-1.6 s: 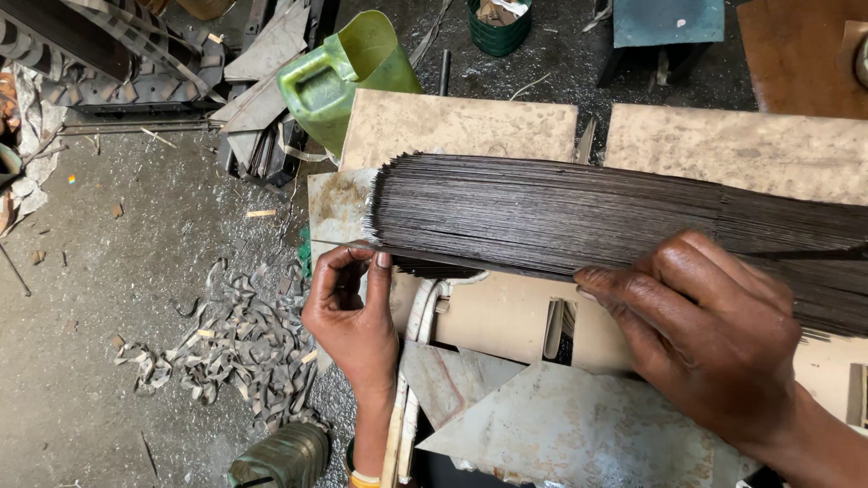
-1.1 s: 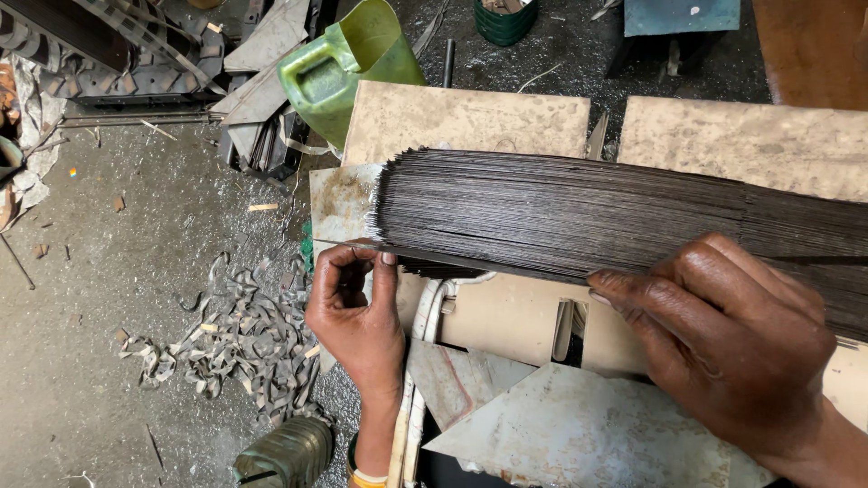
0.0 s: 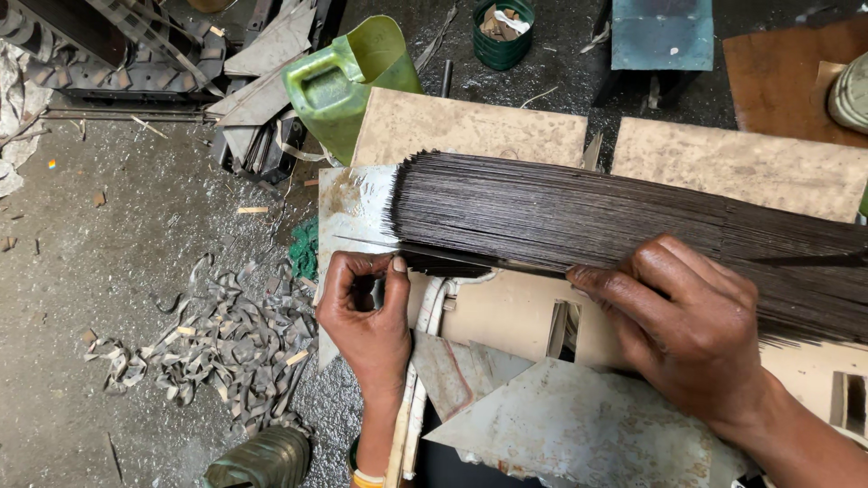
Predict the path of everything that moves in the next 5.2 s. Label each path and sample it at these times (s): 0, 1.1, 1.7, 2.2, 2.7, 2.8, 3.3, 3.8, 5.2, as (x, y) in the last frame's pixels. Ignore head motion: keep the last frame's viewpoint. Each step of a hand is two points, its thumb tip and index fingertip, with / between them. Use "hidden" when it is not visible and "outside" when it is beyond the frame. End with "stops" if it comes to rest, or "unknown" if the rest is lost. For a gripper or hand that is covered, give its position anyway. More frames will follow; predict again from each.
thin steel lamination plate: (468, 258) (483, 269) (494, 270) (495, 270) (565, 278) (569, 280) (556, 279) stops
rust-mottled trapezoid steel plate: (590, 427) (590, 427) (590, 427) (590, 427) (590, 427) (590, 427) (587, 439) (629, 444) (648, 418)
left hand: (398, 261)/(387, 270) (419, 253)/(424, 258) (423, 258)/(431, 264) (442, 258)/(436, 266) (454, 275)/(469, 256) (454, 277)/(468, 260) (508, 402)/(520, 310) (534, 465)/(586, 399) (559, 399)/(571, 404)
right hand: (597, 290)/(583, 277) (571, 312)/(571, 300) (581, 307)/(586, 308) (584, 305)/(588, 305) (734, 346)/(731, 318) (734, 342)/(733, 322) (643, 478)/(652, 374) outside/(674, 404) (765, 476)/(751, 435)

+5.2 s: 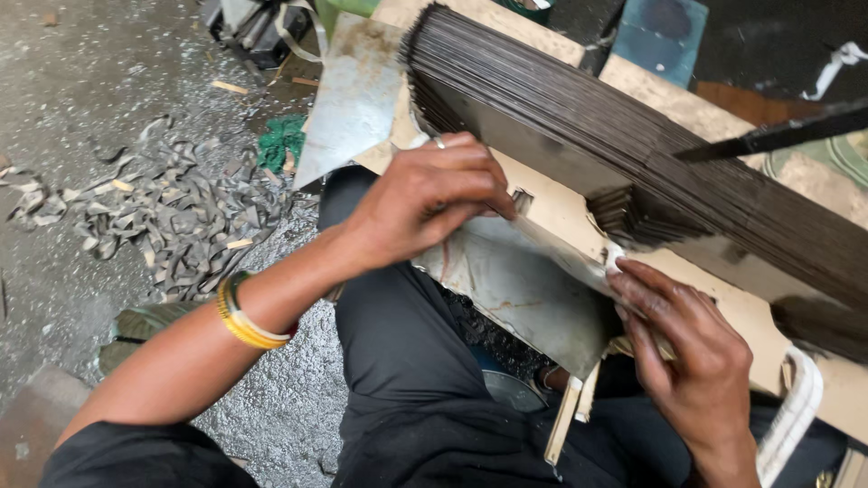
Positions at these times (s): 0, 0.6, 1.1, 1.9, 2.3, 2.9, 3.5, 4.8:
rust-mottled trapezoid steel plate: (556, 248) (514, 263) (507, 245) (538, 253) (543, 269) (493, 275) (520, 257) (558, 10)
left hand: (497, 211)/(506, 208) (456, 226)/(496, 179) (471, 225)/(511, 188) (469, 197)/(504, 113) (466, 215)/(495, 144) (393, 203)/(409, 146) (430, 202)/(441, 136) (446, 185)/(478, 143)
right hand: (622, 316)/(622, 275) (547, 350)/(533, 298) unknown

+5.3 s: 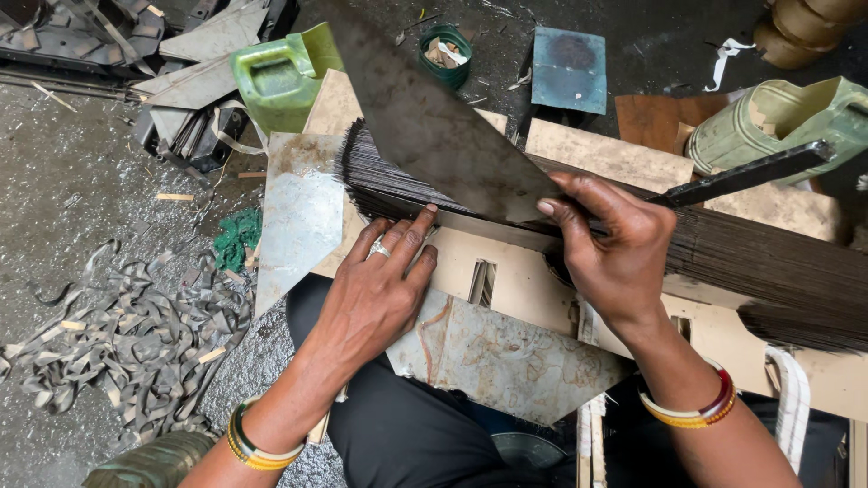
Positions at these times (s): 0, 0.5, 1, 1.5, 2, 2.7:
rust-mottled trapezoid steel plate: (434, 129) (470, 205) (472, 204) (476, 217) (475, 223) (469, 232)
trapezoid steel plate with red streak: (502, 359) (502, 359) (502, 359) (502, 359) (502, 359) (464, 342)
long black metal chisel: (743, 176) (743, 176) (743, 176) (743, 176) (743, 176) (709, 195)
left hand: (415, 276)/(428, 247) (391, 214)/(422, 185) (381, 201)/(395, 177) (384, 212)/(399, 190) (395, 220)/(405, 199) (441, 338)/(433, 302)
right hand: (555, 199)/(556, 176) (585, 237)/(561, 206) (600, 245)/(566, 218) (571, 249)/(558, 232) (559, 254)/(553, 230) (677, 207)/(677, 187)

